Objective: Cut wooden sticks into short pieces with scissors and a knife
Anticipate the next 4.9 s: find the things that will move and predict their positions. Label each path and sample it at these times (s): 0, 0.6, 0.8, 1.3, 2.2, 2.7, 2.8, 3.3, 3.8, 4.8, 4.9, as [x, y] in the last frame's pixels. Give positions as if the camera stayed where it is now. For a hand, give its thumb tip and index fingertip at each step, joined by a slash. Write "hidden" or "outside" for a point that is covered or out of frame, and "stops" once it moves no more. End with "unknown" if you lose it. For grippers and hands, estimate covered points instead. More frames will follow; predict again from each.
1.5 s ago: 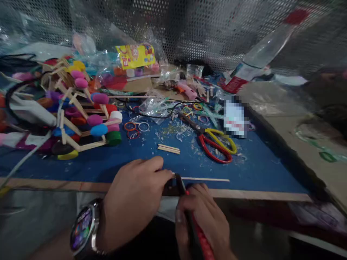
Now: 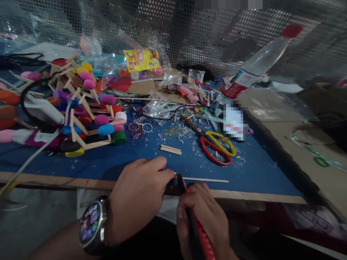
red and black utility knife: [195, 222] [190, 225] [188, 223] [186, 226] [191, 227] [190, 225] [191, 225] [201, 223] [194, 212] [193, 214] [193, 215]
long thin wooden stick: [195, 179] [195, 179] [195, 179] [195, 181] [194, 179] [193, 178] [193, 179] [197, 176] [196, 170] stops
left hand: [162, 175]/[171, 183] [164, 174]/[174, 180] [164, 175]/[171, 183] [164, 175]/[173, 181] [171, 189]/[175, 172] [170, 194]/[176, 175] [170, 195]/[177, 175] [169, 193]/[177, 174] stops
right hand: [183, 201]/[182, 215] [181, 205]/[178, 218] [178, 201]/[176, 213] [179, 205]/[175, 217] [182, 200]/[179, 214] [181, 202]/[178, 216] [181, 203]/[178, 216] [192, 208]/[189, 222] [190, 200]/[186, 212] [186, 199]/[184, 212] [187, 199]/[183, 213]

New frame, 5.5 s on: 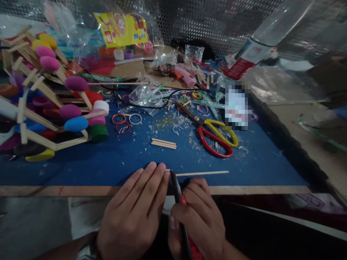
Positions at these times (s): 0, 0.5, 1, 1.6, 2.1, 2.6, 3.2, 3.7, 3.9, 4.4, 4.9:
red and black utility knife: [185, 226] [183, 227] [186, 237] [188, 232] [186, 232] [188, 239] [184, 246] outside outside [294, 217] [283, 166]
long thin wooden stick: [189, 174] [189, 173] [187, 178] [190, 175] [189, 175] [190, 176] [188, 177] [191, 182] [190, 179] [190, 174] [193, 178]
flat wooden popsicle stick: hidden hidden [157, 174] [159, 174] [159, 175] [166, 174] hidden hidden hidden [168, 172] [156, 175]
left hand: [159, 198]/[170, 174] [164, 199]/[169, 175] [147, 199]/[148, 162] [147, 187]/[155, 173] [146, 185]/[156, 169] [158, 181]/[165, 175] [160, 194]/[166, 174] [158, 196]/[166, 175] [157, 195]/[166, 175] [171, 197]/[167, 171] [158, 185]/[167, 182]
right hand: [179, 210]/[172, 224] [174, 204]/[169, 216] [172, 206]/[171, 221] [173, 204]/[171, 220] [173, 204]/[171, 220] [173, 203]/[171, 221] [172, 207]/[170, 224] [174, 217]/[174, 238] [180, 231]/[179, 255] [242, 174]/[268, 171] [276, 146]/[257, 143]

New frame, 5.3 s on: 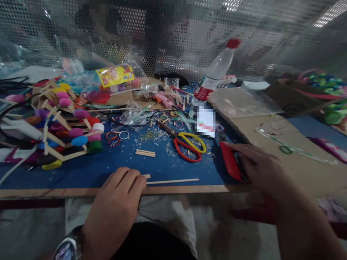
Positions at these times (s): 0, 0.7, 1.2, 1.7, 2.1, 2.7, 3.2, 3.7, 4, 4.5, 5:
red and black utility knife: [230, 159] hidden hidden hidden [218, 141] stops
scissors with red and yellow handles: [179, 138] [175, 137] [177, 125] [182, 92] [170, 119] [160, 130] [160, 130] [161, 132] [160, 131] [161, 132] [162, 134]
long thin wooden stick: [166, 181] [180, 124] [162, 26] [136, 71] [148, 88] [160, 100] [160, 100] [162, 104] stops
left hand: [141, 185]/[147, 182] [128, 160]/[137, 163] [150, 90]/[152, 112] [134, 103]/[140, 122] [137, 114]/[143, 133] [145, 122]/[152, 136] [146, 124]/[152, 137] [148, 126]/[153, 138] [148, 128]/[154, 140] stops
right hand: [241, 153]/[224, 144] [183, 144]/[184, 144] [180, 131]/[182, 133] [177, 103]/[180, 104] [177, 127]/[157, 120] [172, 142]/[152, 134] [170, 142]/[152, 135] [166, 140]/[152, 135] [164, 139]/[150, 135] [164, 141]/[151, 135] [164, 141]/[153, 141]

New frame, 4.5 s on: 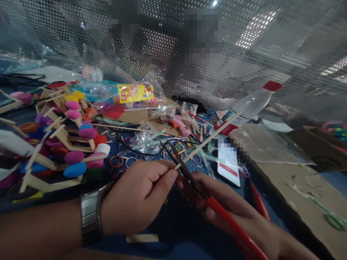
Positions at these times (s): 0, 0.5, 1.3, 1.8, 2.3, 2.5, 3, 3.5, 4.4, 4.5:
left hand: [176, 170]/[182, 191] [175, 170]/[181, 190] [176, 169]/[181, 193] [177, 166]/[180, 195] [178, 165]/[180, 194] [179, 171]/[169, 189] [178, 169]/[167, 192] [178, 170]/[165, 197] [176, 168]/[163, 189] [176, 168]/[162, 190]
right hand: [205, 208]/[177, 183] [204, 208]/[179, 192] [220, 218]/[182, 192] [210, 212]/[181, 194] [202, 205]/[183, 194] [200, 204]/[184, 196] [200, 204]/[183, 195] [201, 204]/[180, 191] [196, 202]/[185, 197] [196, 202]/[185, 198]

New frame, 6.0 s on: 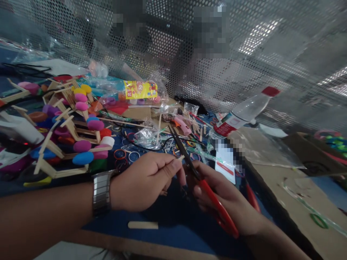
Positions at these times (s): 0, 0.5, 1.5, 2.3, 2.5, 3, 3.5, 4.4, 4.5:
scissors with red and yellow handles: [197, 176] [205, 161] [211, 175] [197, 174] stops
short thin wooden stick piece: [181, 158] [164, 141] [179, 147] hidden hidden hidden hidden hidden hidden
left hand: [184, 159]/[183, 185] [169, 146]/[173, 144] [181, 151]/[178, 162] [178, 160]/[199, 168] [175, 159]/[194, 167] [180, 158]/[191, 167] [181, 160]/[197, 170] [178, 159]/[186, 170] [178, 159]/[187, 167]
right hand: [190, 185]/[184, 182] [208, 163]/[190, 161] [213, 190]/[188, 164] [194, 189]/[187, 157] [196, 189]/[188, 158] [193, 187]/[187, 155] [196, 190]/[188, 156] [197, 187]/[188, 157] [198, 185]/[187, 157]

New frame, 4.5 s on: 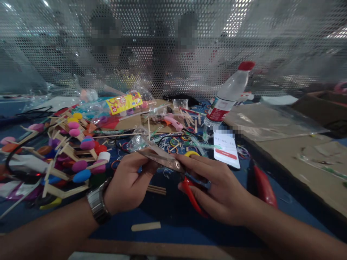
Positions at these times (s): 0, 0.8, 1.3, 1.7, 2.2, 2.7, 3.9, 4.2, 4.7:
scissors with red and yellow handles: [180, 169] [181, 168] [181, 171] [181, 172] [183, 163] [186, 153] [184, 155] [188, 149] [192, 151]
short thin wooden stick piece: hidden [150, 156] [152, 156] [153, 156] [154, 156] [164, 194] stops
left hand: [159, 161]/[169, 166] [157, 157]/[166, 169] [156, 159]/[162, 176] [156, 160]/[162, 174] [156, 157]/[164, 163] [161, 191]/[158, 197] [153, 181]/[157, 183] [140, 153]/[140, 153] [147, 146]/[152, 146]
right hand: [185, 181]/[169, 157] [182, 180]/[168, 155] [183, 182]/[168, 159] [182, 184]/[167, 159] [183, 174]/[171, 152] [180, 163]/[173, 145] [178, 166]/[172, 145] [182, 161]/[174, 146] [185, 159]/[176, 147]

